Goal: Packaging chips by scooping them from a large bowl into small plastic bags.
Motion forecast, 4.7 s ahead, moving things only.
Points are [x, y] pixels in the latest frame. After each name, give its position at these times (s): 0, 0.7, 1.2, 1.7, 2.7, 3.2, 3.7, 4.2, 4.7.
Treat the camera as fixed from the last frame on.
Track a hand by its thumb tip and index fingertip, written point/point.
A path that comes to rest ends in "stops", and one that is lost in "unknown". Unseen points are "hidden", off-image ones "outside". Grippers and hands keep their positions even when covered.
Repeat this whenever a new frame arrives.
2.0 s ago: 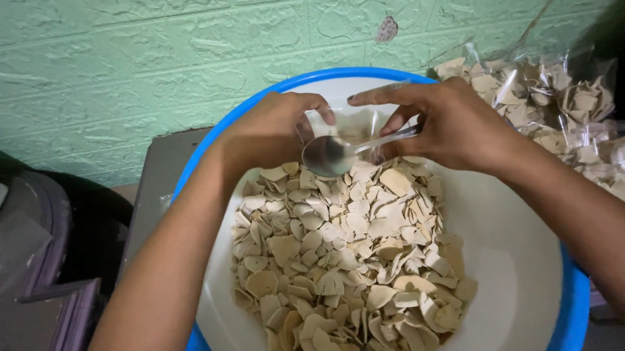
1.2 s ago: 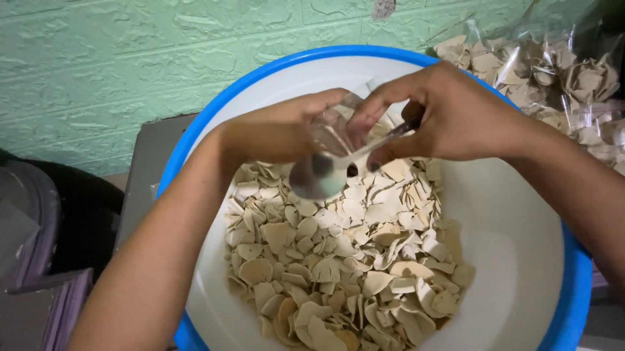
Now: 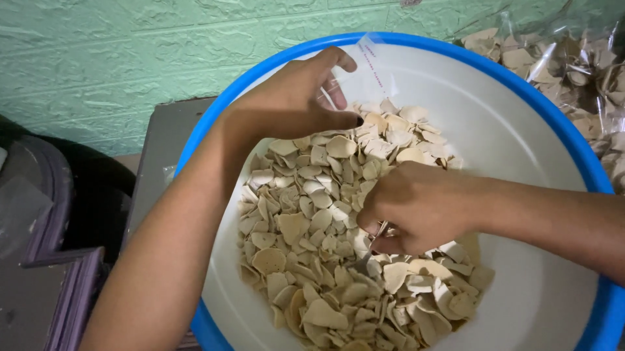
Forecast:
metal spoon: [372, 248] [402, 142] [398, 115] [406, 115] [408, 136] [407, 160] [409, 125] [403, 140] [427, 136]
small clear plastic bag: [359, 78] [336, 106] [340, 141] [339, 148] [359, 104] [360, 131] [365, 128] [363, 135] [357, 122]
left hand: [362, 122]/[355, 73] [324, 151]/[340, 97] [348, 174]/[369, 129] [335, 181]/[359, 118] [339, 87]/[338, 69] [346, 127]/[354, 123] [349, 118]/[357, 128] [355, 113]/[360, 131] [332, 87]/[360, 80]
right hand: [374, 245]/[391, 235] [416, 118]/[447, 129] [411, 110]/[433, 110] [420, 111]/[444, 110] [425, 127]/[440, 129] [425, 148]/[437, 150] [427, 118]/[449, 125] [426, 127]/[434, 142] [447, 119]/[467, 126]

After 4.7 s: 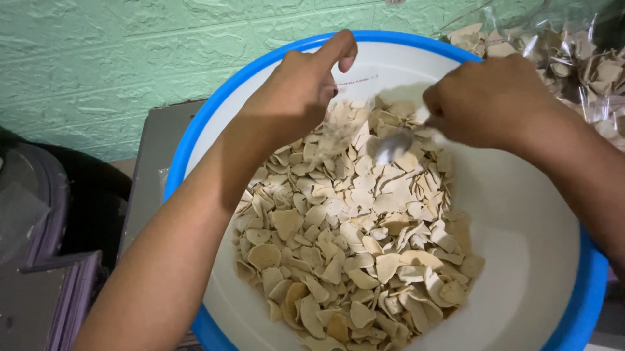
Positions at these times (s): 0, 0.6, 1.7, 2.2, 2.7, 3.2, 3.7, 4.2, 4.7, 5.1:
metal spoon: [414, 132] [412, 172] [410, 202] [392, 131] [399, 162] [372, 203] [380, 172] [379, 134] [375, 156] [355, 163]
small clear plastic bag: [344, 119] [338, 122] [346, 128] [350, 135] [345, 127] [348, 130] [347, 133] [350, 139] [345, 128] [344, 127]
left hand: [318, 86]/[345, 78] [327, 93]/[342, 98] [316, 104]/[353, 100] [343, 112]/[368, 121] [307, 106]/[349, 101] [304, 109]/[349, 106] [318, 112]/[361, 115] [338, 110]/[365, 124] [301, 113]/[346, 101] [304, 107]/[345, 98]
right hand: [432, 114]/[452, 120] [430, 155]/[447, 159] [420, 186]/[435, 193] [407, 131]/[416, 139] [425, 148]/[431, 155] [386, 192]/[389, 193] [406, 156]/[409, 171] [403, 122]/[406, 139] [406, 145]/[410, 157] [385, 163]/[390, 169]

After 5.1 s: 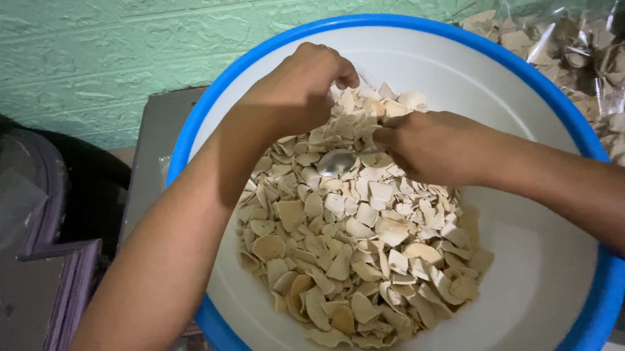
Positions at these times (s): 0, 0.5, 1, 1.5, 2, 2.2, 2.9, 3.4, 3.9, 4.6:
metal spoon: [361, 153] [370, 192] [368, 234] [372, 203] [390, 129] [383, 131] [356, 199] [361, 226] [368, 170] [364, 171]
small clear plastic bag: [352, 115] [349, 115] [349, 116] [352, 118] [356, 124] [357, 128] [351, 118] stops
left hand: [311, 92]/[353, 85] [306, 95]/[350, 86] [310, 98]/[350, 85] [312, 95]/[357, 91] [328, 102]/[372, 105] [326, 104]/[375, 113] [316, 99]/[349, 90] [322, 100]/[350, 91] [315, 98]/[353, 94] [317, 95]/[357, 93]
right hand: [393, 153]/[398, 159] [400, 173]/[413, 183] [384, 222]/[371, 230] [395, 179]/[397, 196] [415, 106]/[440, 127] [410, 109]/[439, 133] [375, 194]/[382, 198] [372, 215]/[374, 223] [386, 152]/[405, 166] [396, 148]/[412, 165]

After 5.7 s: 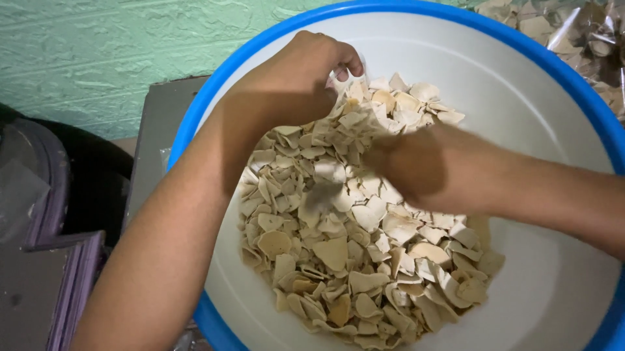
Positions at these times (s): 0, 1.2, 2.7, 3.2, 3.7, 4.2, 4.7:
metal spoon: [344, 183] [375, 202] [367, 124] [372, 77] [467, 74] [552, 72] outside
small clear plastic bag: [356, 112] [358, 113] [368, 111] [374, 97] [529, 14] [560, 91] [579, 138]
left hand: [316, 87]/[357, 76] [319, 87]/[358, 82] [332, 81]/[342, 53] [365, 78]/[353, 24] [366, 25]/outside [330, 46]/[334, 1] [322, 65]/[322, 27]
right hand: [413, 174]/[380, 175] [402, 180]/[410, 198] [413, 115]/[391, 116] [414, 81]/[410, 76] outside unknown

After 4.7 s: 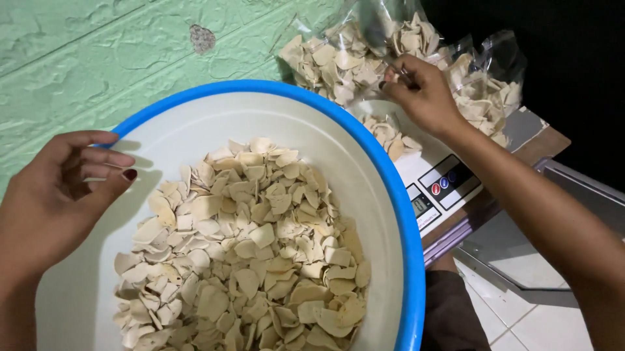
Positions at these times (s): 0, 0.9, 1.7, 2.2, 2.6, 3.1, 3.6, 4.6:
metal spoon: [391, 60] [460, 24] [398, 55] [429, 31] [453, 13] [454, 15] [449, 17] [389, 231]
small clear plastic bag: [388, 125] [389, 127] [396, 106] [460, 19] [445, 47] [443, 47] [437, 51] hidden
left hand: [126, 174]/[113, 143] [135, 178]/[120, 144] [134, 180]/[122, 147] [133, 184]/[124, 149] [131, 185]/[123, 151] [132, 185]/[124, 150] [131, 187]/[125, 152] outside
right hand: [385, 83]/[388, 84] [449, 46]/[447, 67] [406, 83]/[399, 84] outside [456, 30]/[460, 27] [455, 36]/[460, 30] [451, 40]/[456, 24] [389, 237]/[401, 235]

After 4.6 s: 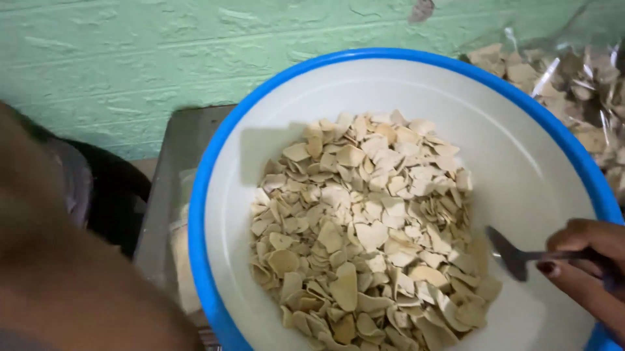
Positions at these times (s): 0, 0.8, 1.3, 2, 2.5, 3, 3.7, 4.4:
metal spoon: [539, 256] [549, 251] [533, 253] [509, 2] [423, 78] [413, 85] [416, 80] [404, 99]
small clear plastic bag: [184, 234] [187, 198] [86, 272] [377, 71] [377, 114] [371, 136] [374, 135] [369, 145]
left hand: [71, 90]/[73, 86] [217, 285]/[207, 245] [87, 234]/[61, 227] [365, 10]/outside [384, 139]/[384, 70] [362, 114]/[371, 56] [376, 134]/[381, 77] [377, 139]/[384, 82]
right hand: [540, 261]/[550, 266] [535, 259]/[555, 273] [533, 257]/[545, 267] [447, 53]/[450, 62] [421, 100]/[429, 109] [422, 98]/[432, 111] [437, 102]/[407, 118] [400, 131]/[386, 127]

